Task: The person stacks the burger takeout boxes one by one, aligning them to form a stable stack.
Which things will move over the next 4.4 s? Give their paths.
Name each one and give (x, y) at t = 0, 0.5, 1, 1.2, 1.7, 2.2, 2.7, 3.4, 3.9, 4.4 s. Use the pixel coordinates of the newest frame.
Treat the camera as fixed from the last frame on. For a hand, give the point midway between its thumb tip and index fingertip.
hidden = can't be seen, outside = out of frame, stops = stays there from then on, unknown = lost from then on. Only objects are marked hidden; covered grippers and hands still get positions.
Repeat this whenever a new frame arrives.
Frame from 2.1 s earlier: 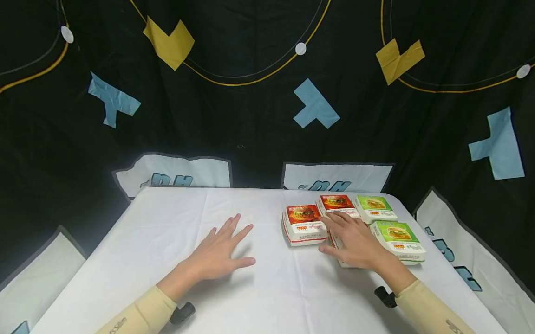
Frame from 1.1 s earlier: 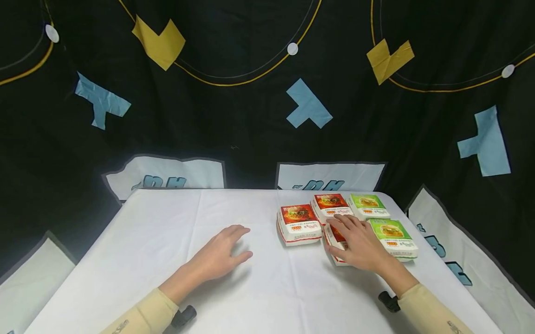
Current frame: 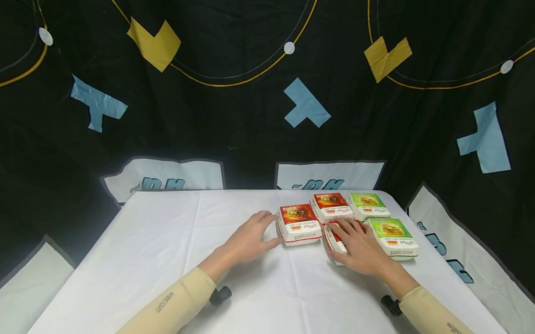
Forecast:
red and white burger box: (298, 225) (298, 225) (298, 225) (300, 225) (300, 225) (298, 226) (287, 226) (276, 224) (267, 224) (261, 224)
left hand: (273, 228) (285, 224) (292, 219) (294, 220) (296, 222) (293, 224) (283, 223) (271, 222) (262, 222) (256, 221)

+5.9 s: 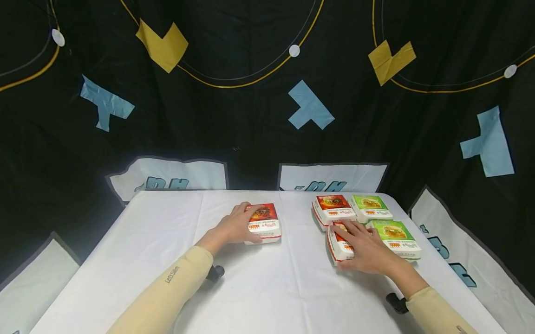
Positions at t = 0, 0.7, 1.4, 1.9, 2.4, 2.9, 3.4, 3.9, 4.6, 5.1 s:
red and white burger box: (349, 244) (349, 244) (350, 243) (349, 245) (346, 246) (334, 239) (315, 226) (299, 217) (289, 211) (282, 208)
right hand: (326, 244) (325, 242) (328, 242) (329, 245) (326, 244) (316, 237) (299, 224) (283, 213) (272, 208) (265, 207)

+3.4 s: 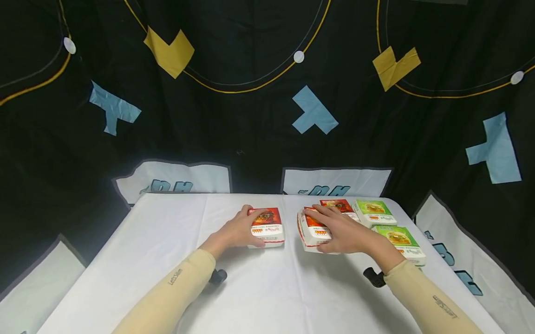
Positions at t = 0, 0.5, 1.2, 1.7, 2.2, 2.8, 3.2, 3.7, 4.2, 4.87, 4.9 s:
red and white burger box: (318, 230) (303, 221) (292, 215) (286, 212) (281, 212) (281, 211) (280, 212) (275, 212) (272, 213) stops
right hand: (302, 228) (286, 217) (276, 212) (268, 211) (264, 211) (262, 211) (259, 210) (255, 211) (256, 211) stops

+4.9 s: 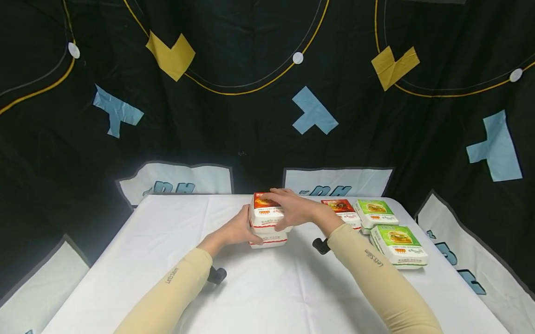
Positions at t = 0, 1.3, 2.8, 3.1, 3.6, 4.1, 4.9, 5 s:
left hand: (255, 222) (254, 220) (255, 215) (253, 216) (253, 215) (256, 210) stops

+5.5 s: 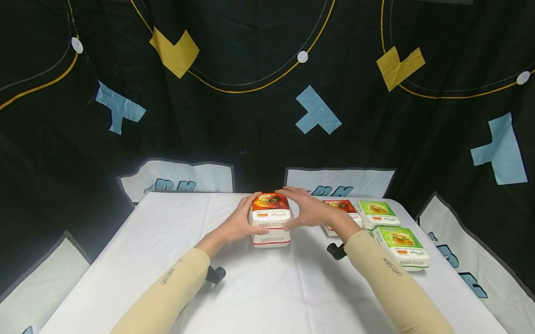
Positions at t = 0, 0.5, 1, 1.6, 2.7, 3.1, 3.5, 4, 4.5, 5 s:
right hand: (272, 210) (289, 208) (312, 214) (335, 222) (364, 233) (372, 238) (378, 245) (380, 251) stops

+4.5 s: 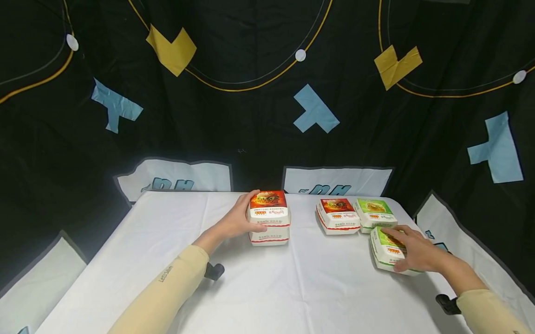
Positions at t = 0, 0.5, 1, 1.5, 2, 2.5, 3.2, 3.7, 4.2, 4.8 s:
green and white burger box: (397, 250) (396, 252) (393, 253) (382, 247) (367, 238) (353, 227) (333, 214) (325, 207) (316, 200) (298, 191)
right hand: (378, 248) (378, 250) (375, 250) (365, 244) (354, 234) (340, 223) (322, 210) (314, 204) (305, 197) (290, 190)

